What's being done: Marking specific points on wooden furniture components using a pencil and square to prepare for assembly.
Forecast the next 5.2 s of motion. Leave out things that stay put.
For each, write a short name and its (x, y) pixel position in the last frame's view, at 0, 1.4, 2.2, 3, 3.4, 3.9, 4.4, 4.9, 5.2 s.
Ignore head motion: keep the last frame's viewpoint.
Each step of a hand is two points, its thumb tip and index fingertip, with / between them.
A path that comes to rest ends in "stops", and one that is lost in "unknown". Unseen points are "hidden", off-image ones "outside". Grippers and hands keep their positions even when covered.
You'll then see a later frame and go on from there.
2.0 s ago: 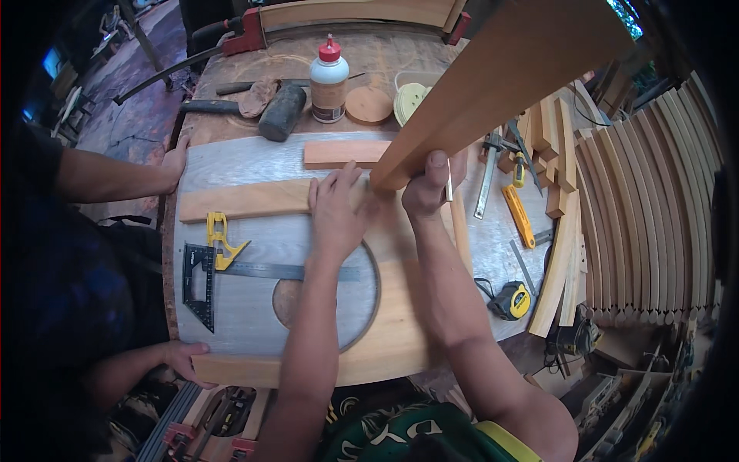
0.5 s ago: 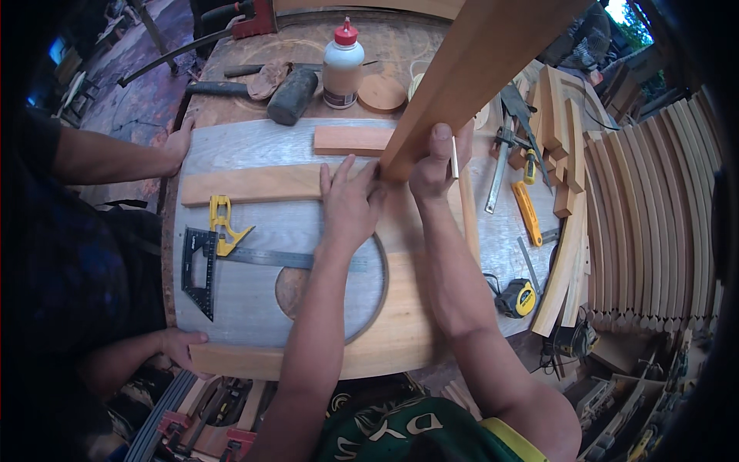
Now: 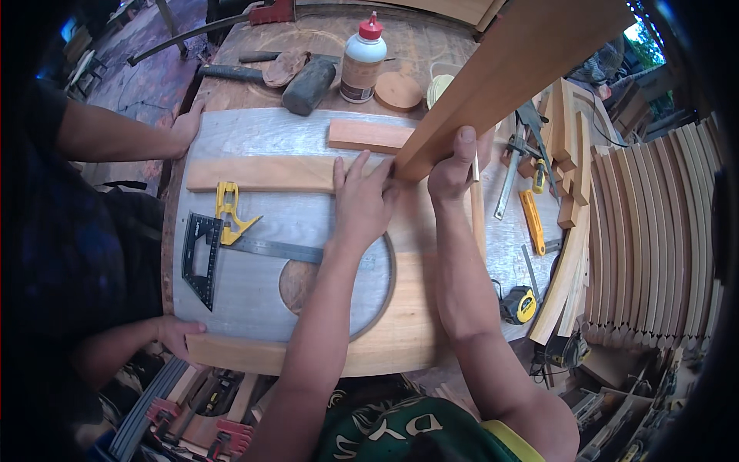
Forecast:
long tapered wooden leg: (499, 79) (499, 73) (500, 72) (499, 72) (497, 68) (500, 62) stops
pale wooden pencil: (476, 163) (476, 161) (476, 160) (473, 160) (472, 159) (513, 122) (534, 129) (592, 162) (627, 193)
left hand: (393, 187)/(389, 160) (395, 188)/(391, 157) (394, 187)/(391, 158) (393, 188)/(390, 159) (393, 185)/(377, 144) (392, 190)/(372, 142) stops
right hand: (470, 127)/(462, 98) (468, 124)/(465, 99) (467, 122)/(464, 102) (468, 125)/(460, 101) (463, 122)/(460, 105) (525, 137)/(511, 112) (548, 140)/(534, 120) (596, 185)/(591, 156) (627, 223)/(633, 195)

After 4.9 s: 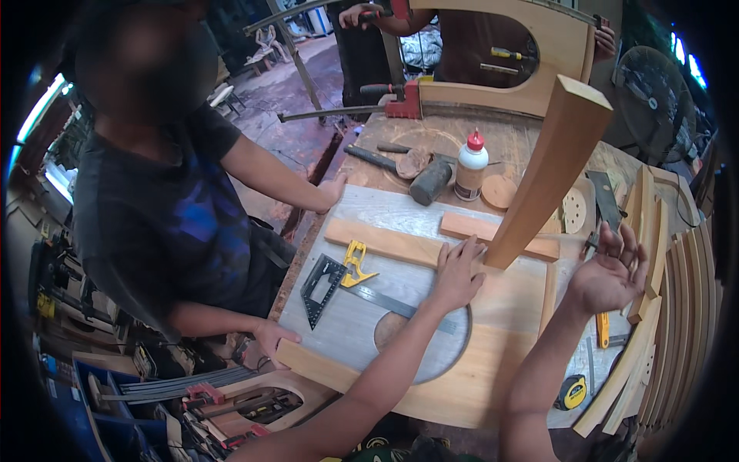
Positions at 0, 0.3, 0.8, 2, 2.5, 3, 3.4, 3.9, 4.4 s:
long tapered wooden leg: (547, 171) (547, 171) (547, 171) (528, 167) (528, 167) (521, 161) (540, 165) (543, 165) (550, 163)
pale wooden pencil: (639, 245) (663, 267) (687, 286) (557, 214) (558, 215) (555, 213) (568, 223) (572, 221) (643, 257)
left hand: (481, 273)/(471, 232) (478, 270)/(469, 229) (477, 272)/(467, 232) (483, 260)/(481, 227) (483, 261)/(479, 234) (479, 261)/(479, 229) (484, 263)/(486, 234) (482, 267)/(480, 226) (475, 284)/(468, 245)
right hand: (642, 267)/(638, 239) (664, 297)/(666, 267) (673, 330)/(679, 311) (522, 221)/(542, 199) (523, 222)/(540, 201) (518, 222)/(537, 199) (527, 224)/(544, 201) (532, 225)/(551, 199) (646, 265)/(637, 251)

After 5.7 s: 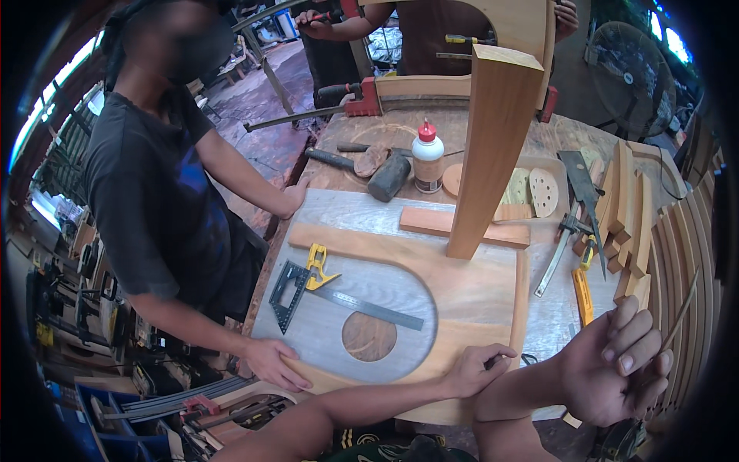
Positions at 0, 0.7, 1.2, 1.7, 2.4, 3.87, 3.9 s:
pale wooden pencil: (680, 312) (672, 279) (668, 279) (666, 273) (661, 268) stops
left hand: (507, 358)/(513, 349) (507, 357)/(513, 348) (497, 345)/(503, 335) (509, 357)/(513, 349) stops
right hand: (659, 383)/(658, 360) (660, 349)/(661, 320) (660, 343)/(660, 312) (658, 338)/(658, 309) (653, 329)/(653, 297) stops

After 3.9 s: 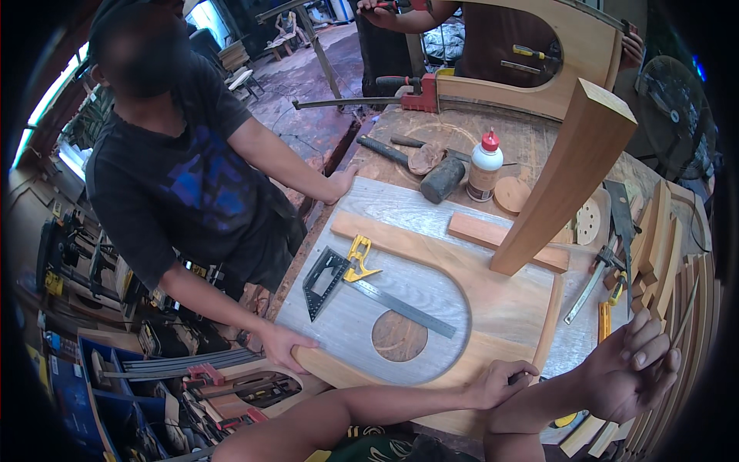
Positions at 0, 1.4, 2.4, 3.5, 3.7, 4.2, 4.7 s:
pale wooden pencil: (684, 321) (686, 315) (685, 317) (647, 310) (635, 285) (623, 272) (621, 271)
right hand: (667, 374)/(670, 348) (668, 375)/(674, 345) (668, 382)/(684, 338) (621, 271)/(657, 238) (596, 253)/(641, 218) (578, 250)/(626, 215) (577, 247)/(625, 214)

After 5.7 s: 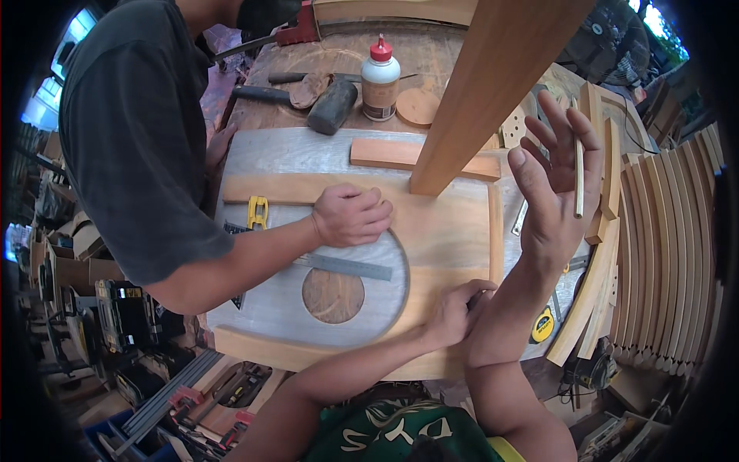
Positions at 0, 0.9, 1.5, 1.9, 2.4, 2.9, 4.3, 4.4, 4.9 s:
pale wooden pencil: (578, 171) (586, 172) (655, 252) (507, 420) (453, 384) stops
left hand: (487, 293)/(491, 284) (489, 289)/(492, 283) (491, 298)/(494, 287) (467, 310)/(472, 293) (343, 398)/(329, 373) (313, 385)/(293, 359) (314, 377)/(292, 354) (316, 377)/(291, 353) (317, 347)/(276, 321)
right hand: (516, 149)/(568, 105) (524, 147)/(574, 103) (647, 211)/(666, 174) (485, 404)/(502, 404) (440, 390)/(451, 380) (442, 389)/(450, 375) (445, 391)/(455, 372) stops

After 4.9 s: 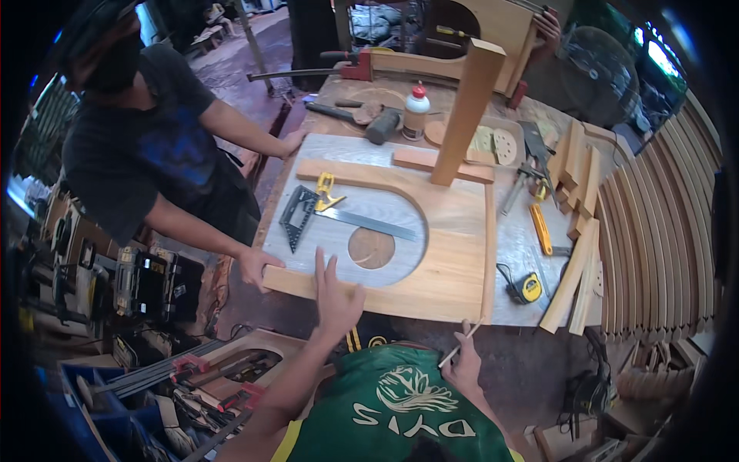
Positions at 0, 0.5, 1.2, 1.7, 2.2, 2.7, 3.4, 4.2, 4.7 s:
pale wooden pencil: (460, 344) (462, 348) (461, 346) (461, 346) (460, 347) (459, 346) (460, 347) (482, 306) (478, 303)
left hand: (359, 283)/(336, 252) (403, 201)/(397, 167) (405, 204)/(397, 169) unknown
right hand: (450, 352)/(459, 332) (449, 354)/(460, 335) (448, 353)/(459, 334) (447, 352)/(459, 334) (446, 355)/(457, 335) (446, 355)/(457, 337) (448, 355)/(459, 336) (472, 303)/(488, 291) (467, 302)/(480, 292)

